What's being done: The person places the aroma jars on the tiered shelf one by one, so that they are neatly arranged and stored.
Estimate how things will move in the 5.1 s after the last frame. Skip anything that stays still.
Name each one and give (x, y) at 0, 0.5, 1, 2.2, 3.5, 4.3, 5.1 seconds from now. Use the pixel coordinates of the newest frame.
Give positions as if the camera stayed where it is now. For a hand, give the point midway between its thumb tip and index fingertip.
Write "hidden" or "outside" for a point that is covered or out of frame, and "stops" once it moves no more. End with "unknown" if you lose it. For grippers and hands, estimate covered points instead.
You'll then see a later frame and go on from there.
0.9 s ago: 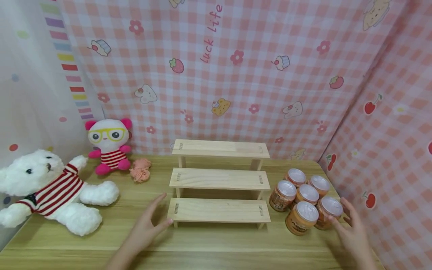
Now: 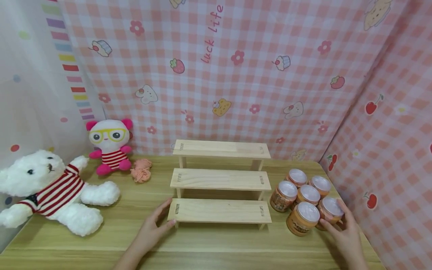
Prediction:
orange aroma jar with silver lid: (329, 213) (330, 213) (336, 211) (332, 196) (261, 174) (227, 158) (208, 142)
right hand: (324, 206) (325, 207) (332, 205) (330, 191) (261, 168) (226, 152) (206, 137)

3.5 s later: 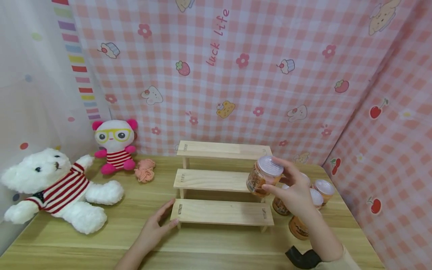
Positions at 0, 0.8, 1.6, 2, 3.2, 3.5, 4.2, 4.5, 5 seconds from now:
orange aroma jar with silver lid: (265, 176) (231, 159) (212, 143) (211, 138) stops
right hand: (264, 170) (230, 154) (210, 138) (209, 133) (206, 131) (209, 130) (226, 151) (237, 161) (258, 178)

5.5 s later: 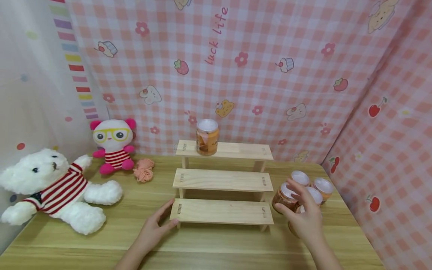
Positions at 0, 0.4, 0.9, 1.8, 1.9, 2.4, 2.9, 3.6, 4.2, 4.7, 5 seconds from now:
orange aroma jar with silver lid: (301, 222) (301, 222) (301, 222) (305, 221) (305, 221) (305, 221) (306, 220) (306, 207) (296, 186) (278, 169) (269, 160)
right hand: (278, 189) (294, 198) (305, 207) (303, 213) (303, 213) (302, 213) (304, 212) (305, 201) (295, 179) (277, 161) (268, 153)

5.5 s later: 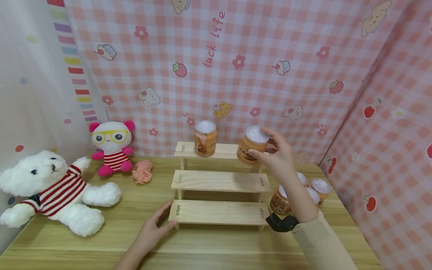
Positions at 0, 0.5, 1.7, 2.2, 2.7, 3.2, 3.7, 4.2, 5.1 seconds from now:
orange aroma jar with silver lid: (253, 146) (242, 139) (237, 141) stops
right hand: (252, 139) (240, 133) (236, 133) (244, 137) (256, 153) (272, 173) (291, 186) (305, 194) (304, 199)

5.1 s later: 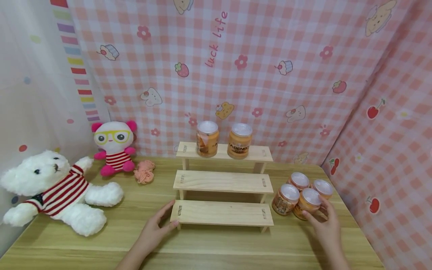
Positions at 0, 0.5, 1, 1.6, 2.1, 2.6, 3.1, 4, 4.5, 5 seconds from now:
orange aroma jar with silver lid: (307, 204) (307, 204) (308, 204) (313, 202) (316, 197) (304, 195) (282, 191) (235, 172) (218, 171) (210, 171)
right hand: (306, 200) (305, 199) (306, 199) (311, 197) (314, 194) (304, 191) (282, 184) (236, 168) (219, 167) (210, 166)

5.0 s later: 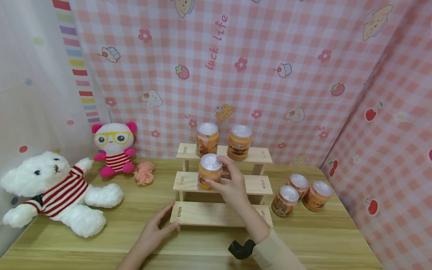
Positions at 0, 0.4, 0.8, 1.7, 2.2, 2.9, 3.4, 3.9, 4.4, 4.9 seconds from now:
right hand: (210, 167) (209, 167) (207, 167) (232, 177) (257, 182) (296, 186) (311, 185) (317, 186) (315, 188) (314, 188)

